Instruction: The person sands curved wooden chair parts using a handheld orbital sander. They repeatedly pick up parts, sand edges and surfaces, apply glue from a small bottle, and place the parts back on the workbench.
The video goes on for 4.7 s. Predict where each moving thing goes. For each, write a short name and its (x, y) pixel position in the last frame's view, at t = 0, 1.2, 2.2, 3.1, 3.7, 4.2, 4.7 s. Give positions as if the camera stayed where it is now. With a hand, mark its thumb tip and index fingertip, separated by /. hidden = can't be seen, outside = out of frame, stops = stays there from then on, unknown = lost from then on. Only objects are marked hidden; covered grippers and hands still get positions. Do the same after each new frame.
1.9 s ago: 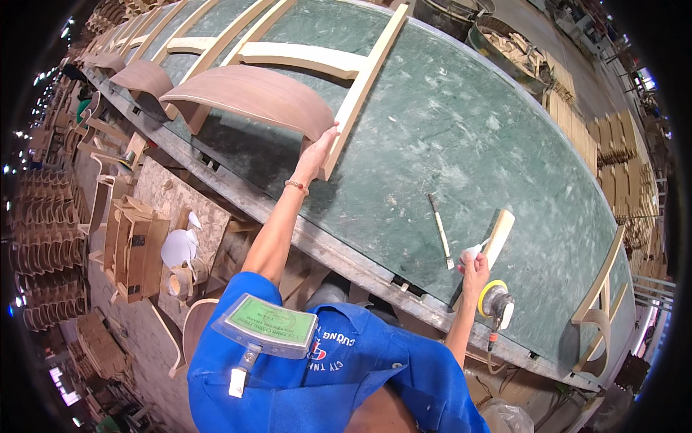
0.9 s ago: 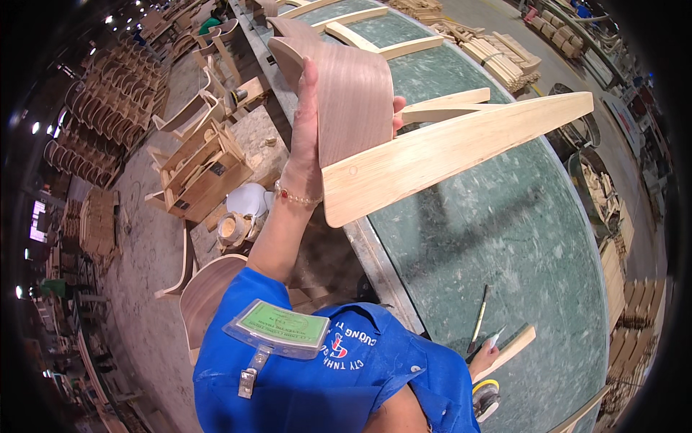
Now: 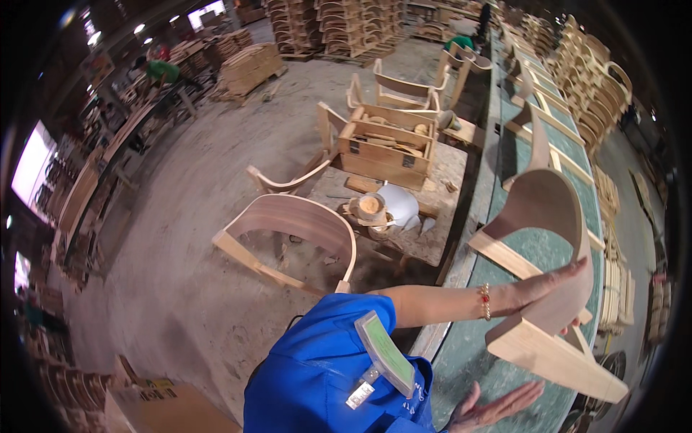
wooden chair frame with curved backrest: (551, 281) (536, 286) (486, 413) (573, 407) (552, 422) (545, 420) (573, 375)
left hand: (580, 255)/(581, 297) (581, 283)/(581, 318) (485, 314)/(497, 296) (610, 352)/(618, 362) (511, 417)/(535, 404) (495, 422)/(531, 408) (575, 355)/(578, 345)
right hand: (482, 377)/(533, 381) (508, 355)/(541, 357) outside outside (524, 432)/(561, 421) outside outside

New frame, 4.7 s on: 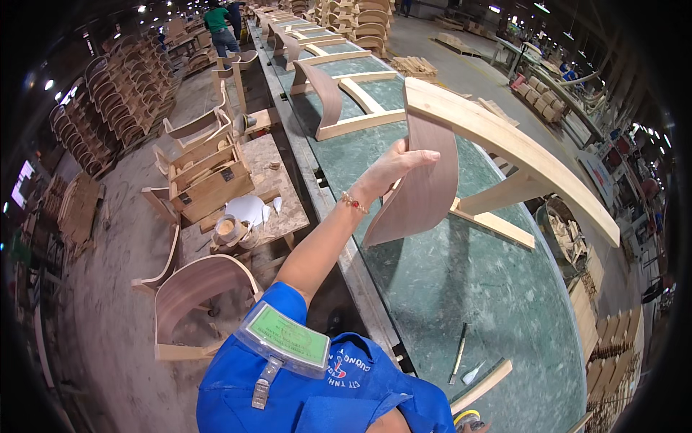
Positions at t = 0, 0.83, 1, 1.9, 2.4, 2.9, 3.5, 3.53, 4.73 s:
wooden chair frame with curved backrest: (449, 168) (452, 202) (440, 206) (448, 209) (455, 212) (454, 208) (461, 207) (461, 207) (458, 228)
orbital sander with yellow pad: (468, 423) (506, 191) (436, 141) (477, 167) (427, 117) (420, 124) (527, 206) (525, 206) (473, 154)
left hand: (435, 158)/(439, 156) (430, 248)/(433, 236) (421, 245)/(424, 237) (427, 249)/(429, 237) (434, 248)/(432, 240) (436, 247)/(434, 239) (440, 255)/(440, 246) (440, 256)/(440, 246) (444, 260)/(444, 251)
right hand: (467, 417)/(477, 423) (508, 198)/(523, 148) (435, 150)/(432, 93) (482, 170)/(488, 119) (419, 113)/(413, 68) (416, 119)/(409, 71) (531, 212)/(544, 160) (528, 211)/(540, 159) (468, 182)/(466, 129)

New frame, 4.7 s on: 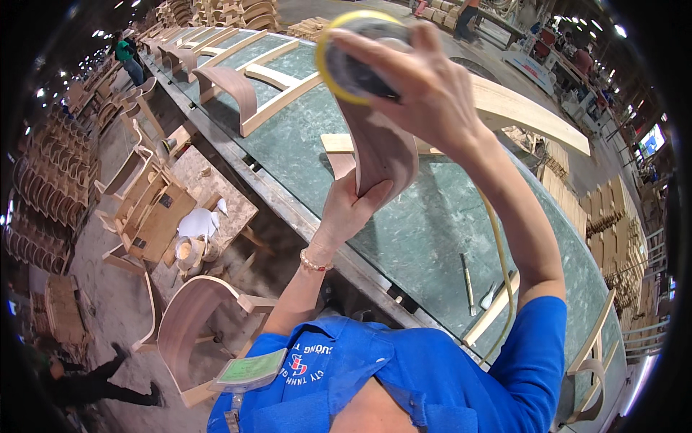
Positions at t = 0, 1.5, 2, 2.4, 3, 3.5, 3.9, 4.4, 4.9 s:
wooden chair frame with curved backrest: (389, 146) (404, 144) (417, 150) (414, 170) (414, 182) (419, 181) (417, 186) (426, 167) (485, 159)
orbital sander with yellow pad: (362, 60) (497, 157) (400, 219) (492, 217) (399, 92) (387, 84) (492, 150) (522, 243) (468, 264)
left hand: (388, 182)/(386, 175) (399, 208)/(396, 199) (404, 251)/(399, 215) (410, 246)/(408, 229) (413, 246)/(406, 237) (417, 244)/(409, 231) (423, 247)/(418, 240) (426, 192)/(454, 158) (446, 79)/(471, 87)
right hand: (374, 93)/(342, 39) (497, 168)/(520, 105) (404, 266)/(386, 202) (498, 247)/(520, 186) (409, 108)/(376, 34) (395, 99)/(377, 18) (504, 170)/(511, 105) (524, 251)/(550, 226) (458, 269)/(476, 249)

